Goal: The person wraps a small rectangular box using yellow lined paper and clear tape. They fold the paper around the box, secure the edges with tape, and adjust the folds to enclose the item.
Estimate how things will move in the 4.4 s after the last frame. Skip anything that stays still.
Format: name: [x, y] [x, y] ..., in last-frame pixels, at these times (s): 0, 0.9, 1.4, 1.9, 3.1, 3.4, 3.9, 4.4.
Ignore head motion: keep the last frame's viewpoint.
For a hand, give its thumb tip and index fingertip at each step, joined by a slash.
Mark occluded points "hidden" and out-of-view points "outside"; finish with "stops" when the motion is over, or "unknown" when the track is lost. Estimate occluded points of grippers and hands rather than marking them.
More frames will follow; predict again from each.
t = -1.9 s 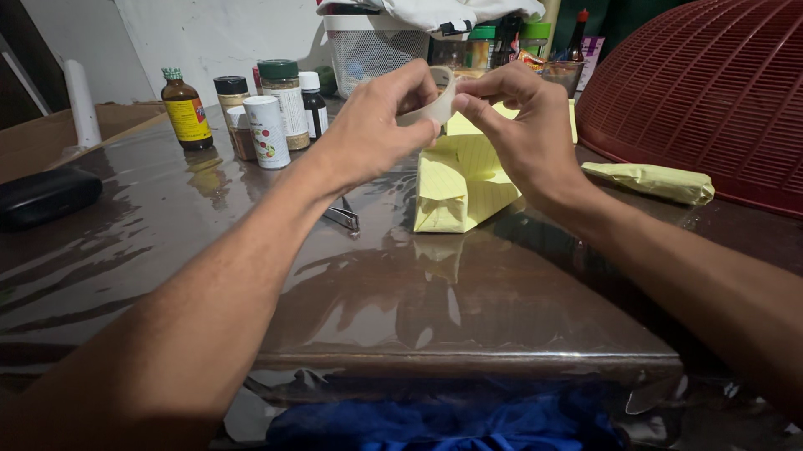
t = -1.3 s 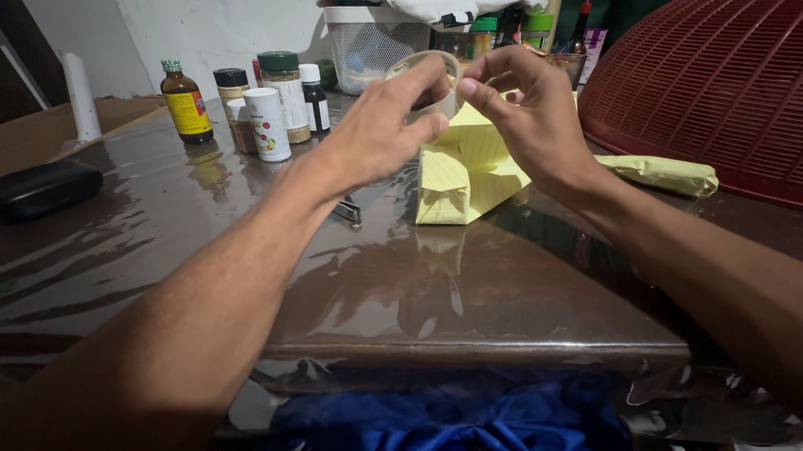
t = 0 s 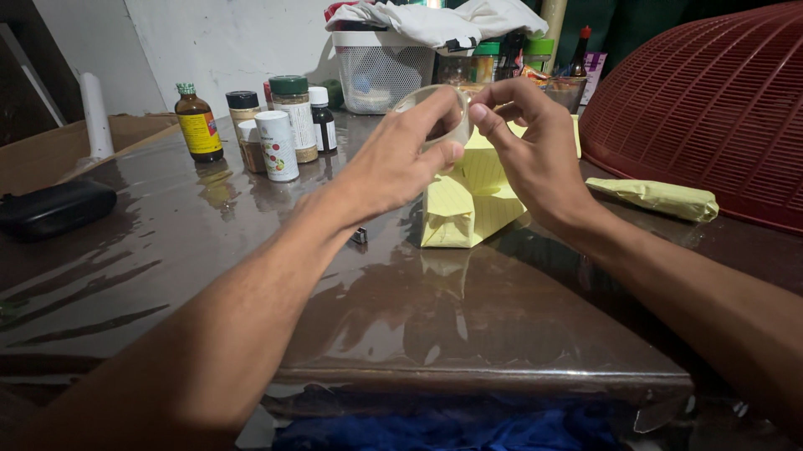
clear tape roll: [433, 120] [431, 120] [427, 127] [452, 92] [486, 136] stops
left hand: [459, 150]/[445, 126] [458, 151]/[444, 127] [457, 157]/[441, 136] [459, 105]/[455, 101] [466, 119]/[480, 125] [475, 111]/[480, 130] [466, 126]/[482, 129] [474, 126]/[489, 132]
right hand: [470, 112]/[472, 107] [470, 111]/[471, 108] [467, 116]/[471, 116] [490, 96]/[482, 92] [509, 101]/[493, 109] [510, 101]/[493, 110] stops

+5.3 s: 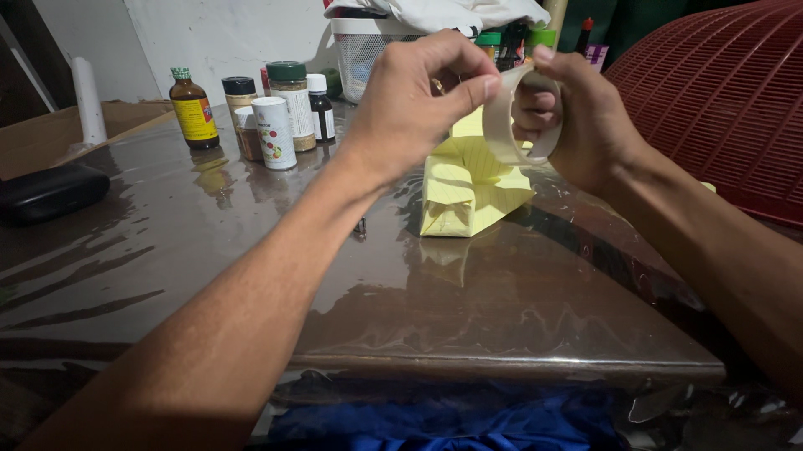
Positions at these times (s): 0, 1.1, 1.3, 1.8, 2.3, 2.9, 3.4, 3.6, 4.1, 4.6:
clear tape roll: [522, 115] [516, 73] [459, 61] [389, 122] [385, 125] [407, 142] [413, 152] [420, 150] stops
box wrapped in yellow lined paper: [472, 190] [472, 190] [472, 190] [467, 193] [478, 214] [471, 217] [472, 220] stops
left hand: [498, 88]/[492, 86] [502, 54]/[495, 91] [454, 8]/[469, 45] [407, 63]/[398, 98] [415, 84]/[394, 101] [443, 103]/[423, 95] [453, 116]/[442, 117] [463, 125]/[451, 115] [462, 146]/[455, 130] [457, 162]/[449, 146]
right hand: [538, 58]/[554, 90] [556, 35]/[500, 48] [524, 63]/[490, 80] [470, 174]/[451, 160] [496, 143]/[458, 171] [507, 177]/[452, 179] [523, 179]/[501, 161] [522, 175]/[510, 149] [507, 162]/[481, 152] [535, 208]/[462, 185]

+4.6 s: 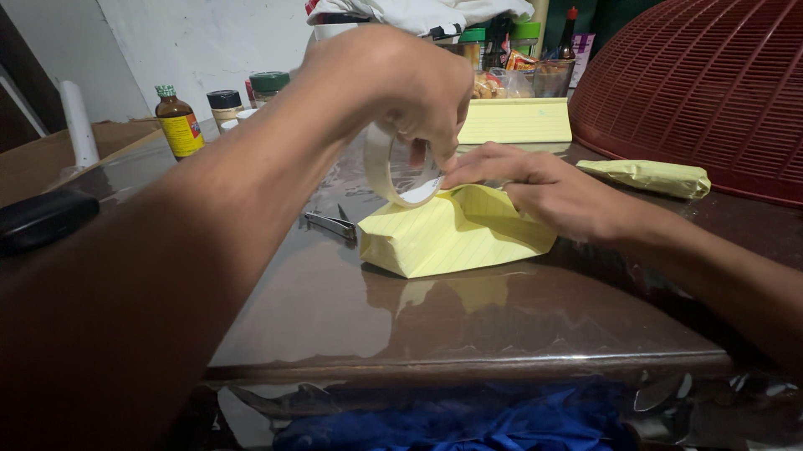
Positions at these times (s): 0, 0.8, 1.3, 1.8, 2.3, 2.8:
clear tape roll: [405, 160] [395, 148] [410, 148] [405, 158] [365, 136] [408, 157]
left hand: [437, 168]/[429, 152] [415, 101]/[409, 119] [429, 105]/[421, 127] [436, 118]/[428, 131] [396, 94]/[398, 106] [438, 144]/[432, 141]
right hand: [519, 208]/[445, 190] [468, 145]/[448, 114] [470, 138]/[466, 131] [485, 119]/[473, 131] [489, 170]/[457, 173] [528, 191]/[448, 194]

